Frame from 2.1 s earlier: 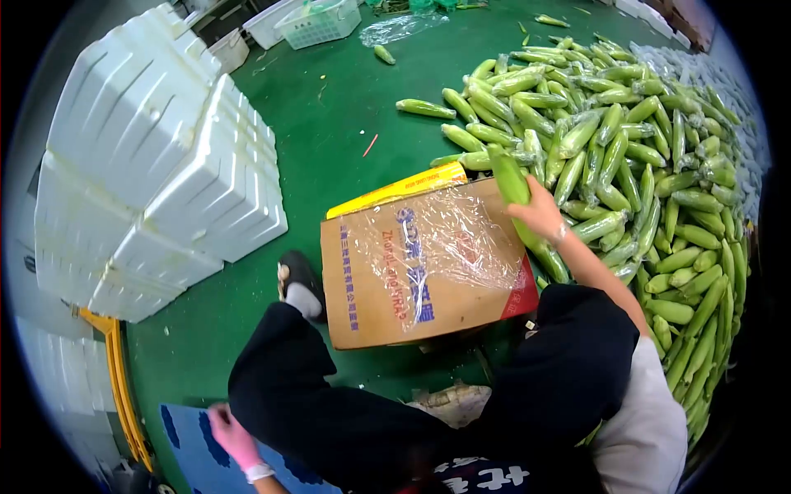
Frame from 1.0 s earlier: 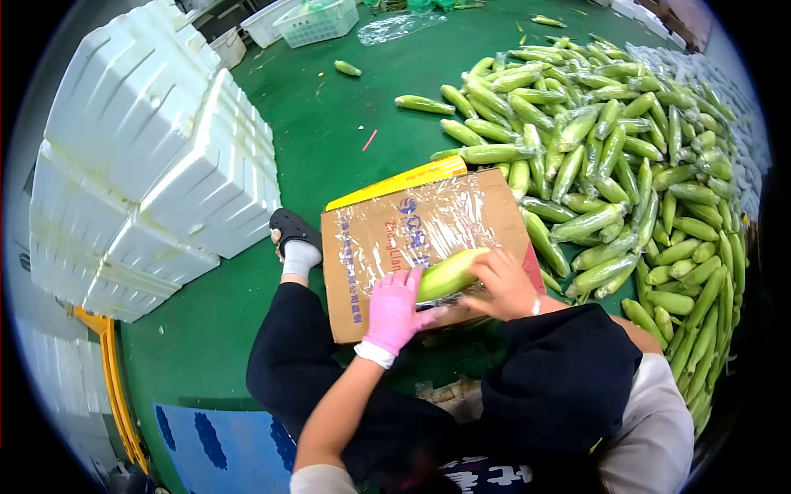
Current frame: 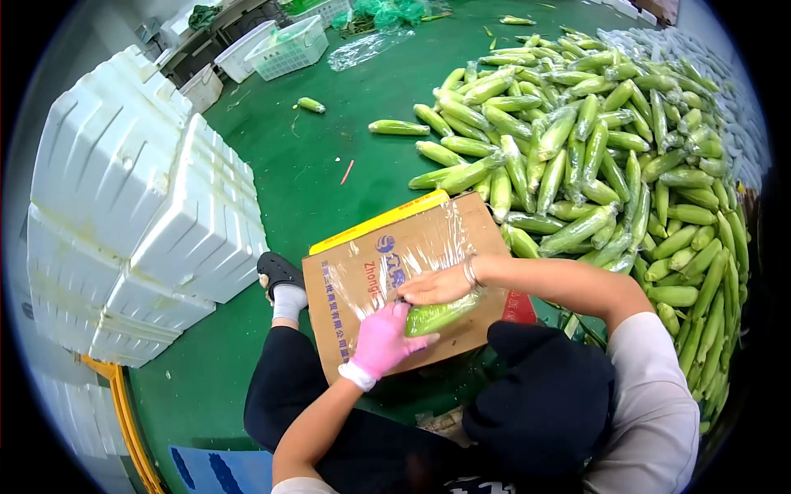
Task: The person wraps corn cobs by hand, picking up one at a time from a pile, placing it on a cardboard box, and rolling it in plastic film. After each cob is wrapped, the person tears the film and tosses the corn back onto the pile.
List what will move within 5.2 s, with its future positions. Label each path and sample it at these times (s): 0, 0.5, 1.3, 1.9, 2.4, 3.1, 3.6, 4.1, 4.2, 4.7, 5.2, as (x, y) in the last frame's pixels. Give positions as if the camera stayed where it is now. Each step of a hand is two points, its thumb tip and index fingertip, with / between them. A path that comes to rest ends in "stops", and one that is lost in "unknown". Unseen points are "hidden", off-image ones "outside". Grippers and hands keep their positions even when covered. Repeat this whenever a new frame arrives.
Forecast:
green corn cob: (438, 315) (473, 443) (582, 248) hidden hidden hidden hidden hidden hidden hidden hidden
green corn cob: hidden hidden hidden (530, 272) (424, 350) (432, 334) (424, 296) (478, 404) (455, 460) (537, 246) hidden
clear plastic film: (414, 259) (426, 279) (488, 266) (423, 288) (382, 307) (412, 291) (385, 262) (419, 280) (428, 286) (428, 286) (456, 270)
left hand: (437, 336)/(413, 304) (480, 445)/(467, 436) (589, 210)/(582, 209) (375, 339)/(354, 342) (347, 380)/(353, 381) (427, 366)/(405, 345) (418, 319)/(391, 293) (478, 417)/(488, 418) (469, 437)/(475, 451) (546, 234)/(527, 215) (403, 297)/(394, 283)
right hand: (408, 303)/(399, 295) (437, 346)/(424, 338) (583, 313)/(600, 289) (546, 306)/(553, 263) (458, 348)/(425, 326) (522, 277)/(517, 275) (401, 279)/(407, 268) (433, 335)/(414, 312) (444, 334)/(431, 319) (526, 262)/(507, 286) (636, 356)/(656, 335)

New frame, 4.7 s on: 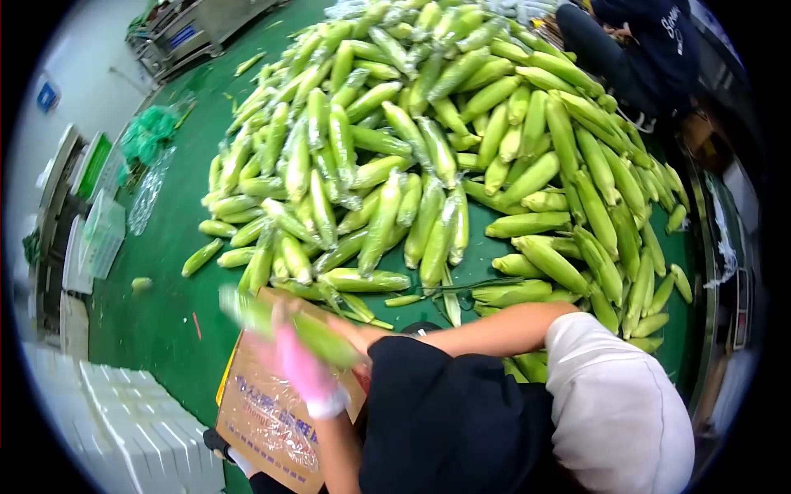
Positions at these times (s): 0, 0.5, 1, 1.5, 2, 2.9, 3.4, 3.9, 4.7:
green corn cob: hidden (537, 251) (252, 417) (285, 428) (328, 435) (416, 489) (272, 294) hidden hidden
green corn cob: hidden hidden hidden hidden hidden hidden hidden (540, 248) (401, 348)
clear plastic film: (274, 414) (287, 371) (266, 398) (246, 409) (264, 407) (266, 380) (266, 380) (266, 380) (258, 397)
left hand: (290, 318)/(271, 308) (268, 424)/(257, 417) (307, 461)/(302, 470) (270, 442)/(260, 435) (339, 455)/(306, 439) (396, 462)/(415, 454) (292, 315)/(265, 303) (258, 475)/(257, 471) (259, 438)/(256, 442)
right hand: (335, 315)/(344, 341) (539, 264)/(542, 230) (293, 404)/(253, 396) (312, 423)/(274, 422) (329, 405)/(315, 398) (305, 422)/(287, 414) (321, 338)/(322, 326) (533, 265)/(524, 238) (540, 259)/(536, 242)

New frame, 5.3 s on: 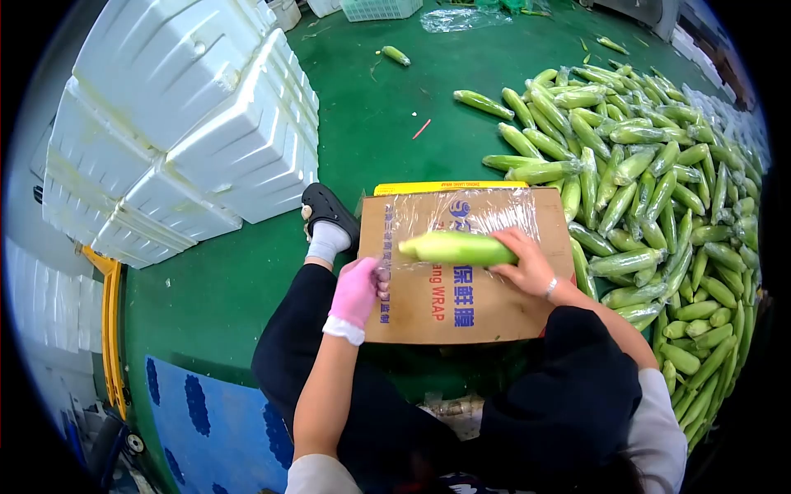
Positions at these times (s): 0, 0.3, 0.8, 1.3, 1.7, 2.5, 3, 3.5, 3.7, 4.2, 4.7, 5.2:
green corn cob: (460, 248) (477, 252) (491, 268) (506, 273) (518, 305) (631, 194) hidden hidden hidden hidden hidden hidden
green corn cob: hidden hidden hidden hidden hidden hidden (650, 370) (528, 219) (472, 235) (485, 223) (481, 315) (491, 242)
clear plastic film: (460, 225) (465, 226) (480, 223) (469, 225) (472, 230) (493, 235) (493, 235) (466, 232) (469, 219) (477, 215) (465, 244) (475, 207)
left hand: (379, 261)/(383, 271) (449, 266)/(440, 230) (459, 294)/(459, 257) (488, 306)/(480, 262) (515, 329)/(498, 316) (635, 239)/(623, 213) (398, 269)/(386, 259) (417, 247)/(404, 246) (397, 258)/(402, 263) (456, 253)/(447, 216) (462, 337)/(449, 302) (484, 263)/(471, 227)
right hand: (492, 265)/(490, 230) (498, 268)/(494, 235) (562, 253)/(555, 249) (490, 228)/(493, 217) (469, 277)/(458, 253) (594, 241)/(593, 240) (637, 378)/(659, 360) (538, 261)/(544, 213) (462, 251)/(451, 212) (521, 262)/(529, 250) (507, 311)/(523, 281) (454, 212)/(456, 220)

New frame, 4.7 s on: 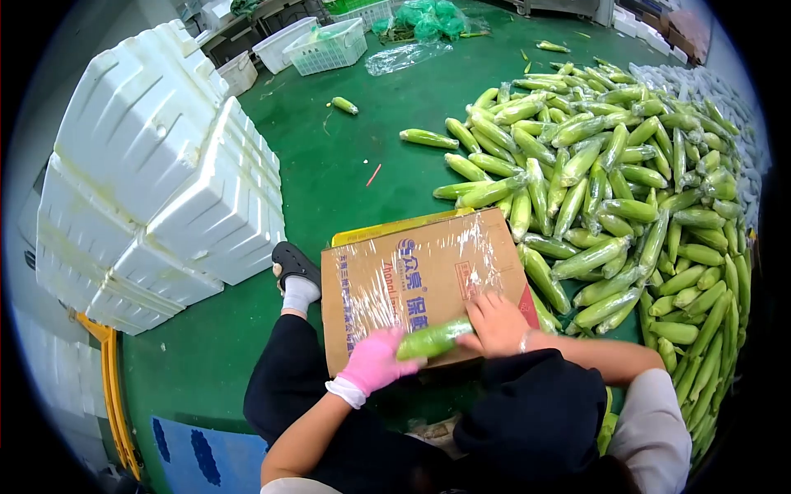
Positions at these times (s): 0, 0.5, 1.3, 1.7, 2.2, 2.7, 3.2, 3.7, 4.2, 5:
green corn cob: (434, 340) (435, 272) (533, 317) hidden hidden hidden hidden hidden hidden hidden
green corn cob: hidden hidden hidden hidden (617, 302) (409, 259) (422, 255) (429, 317) (465, 338) (583, 188)
clear plastic film: (414, 278) (422, 242) (423, 268) (423, 268) (423, 268) (406, 246) (430, 241) (422, 268) (426, 261) (505, 267)
left hand: (419, 362)/(402, 332) (431, 292)/(413, 262) (536, 300)/(533, 286) (543, 226)/(535, 215) (361, 293)/(341, 291) (343, 270)/(350, 273) (396, 281)/(392, 247) (431, 343)/(408, 304) (463, 350)/(454, 341) (599, 203)/(585, 180)
right hand: (459, 332)/(470, 302) (394, 251)/(403, 257) (530, 347)/(520, 341) (637, 221)/(645, 201) (611, 318)/(624, 285) (418, 251)/(420, 250) (492, 250)/(492, 243) (453, 312)/(459, 276) (418, 309)/(409, 289) (603, 209)/(581, 212)

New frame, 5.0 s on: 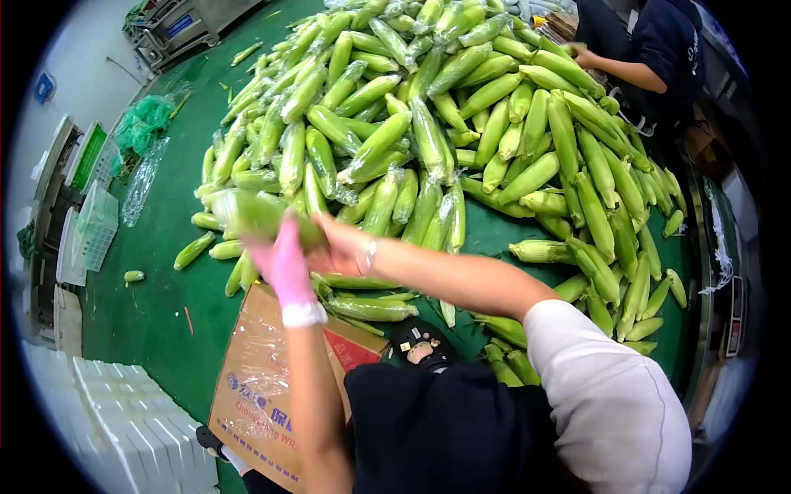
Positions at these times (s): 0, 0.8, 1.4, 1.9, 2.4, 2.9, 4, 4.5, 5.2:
green corn cob: hidden (260, 335) (245, 409) (288, 423) (253, 390) (377, 454) (324, 86) hidden hidden
green corn cob: hidden hidden hidden hidden hidden hidden (507, 324) (302, 319) (277, 407)
clear plastic film: (257, 377) (248, 393) (218, 415) (230, 425) (218, 385) (251, 409) (283, 361) (260, 400) (235, 422)
left hand: (282, 222)/(260, 210) (255, 439)/(253, 448) (234, 425)/(220, 420) (301, 453)/(274, 437) (268, 406)/(234, 395) (366, 461)/(390, 452) (306, 129)/(295, 119) (284, 459)/(282, 467) (291, 437)/(258, 428)
right hand: (311, 203)/(293, 231) (302, 372)/(262, 327) (264, 408)/(236, 403) (293, 375)/(292, 373) (224, 393)/(237, 385) (309, 437)/(292, 424) (498, 332)/(502, 308) (310, 341)/(299, 308) (276, 408)/(288, 395)

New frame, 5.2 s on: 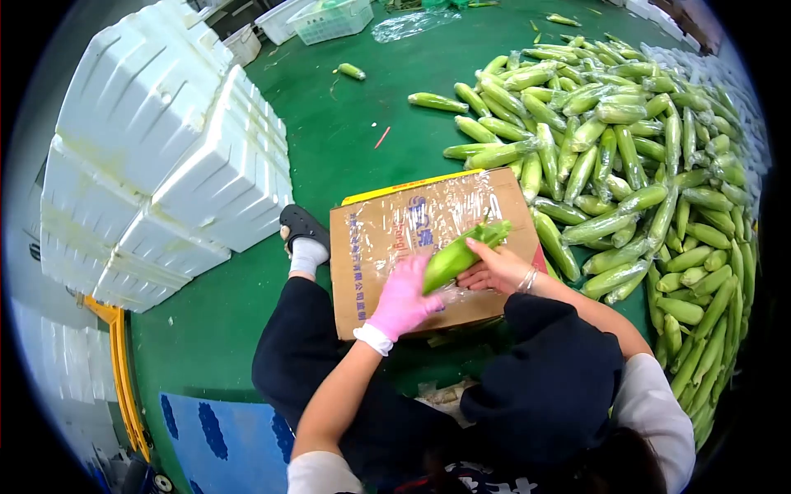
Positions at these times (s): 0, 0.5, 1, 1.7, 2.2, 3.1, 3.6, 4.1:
green corn cob: (460, 256) (467, 294) (440, 248) (464, 399) (644, 143) hidden hidden hidden
green corn cob: hidden hidden hidden hidden hidden (505, 187) (409, 263) (452, 266)
clear plastic film: (433, 228) (448, 242) (431, 206) (482, 236) (482, 236) (440, 230) (419, 220) (445, 220)
left hand: (441, 286)/(423, 253) (440, 331)/(433, 293) (429, 269)/(408, 234) (466, 409)/(462, 397) (604, 210)/(593, 185) (391, 269)/(375, 268) (383, 255)/(379, 244) (427, 304)/(418, 270)
right hand: (465, 255)/(465, 258) (547, 239)/(540, 241) (417, 229)/(422, 223) (493, 328)/(486, 316) (627, 191)/(639, 179) (503, 215)/(511, 171) (422, 279)/(398, 248) (537, 221)/(533, 223)

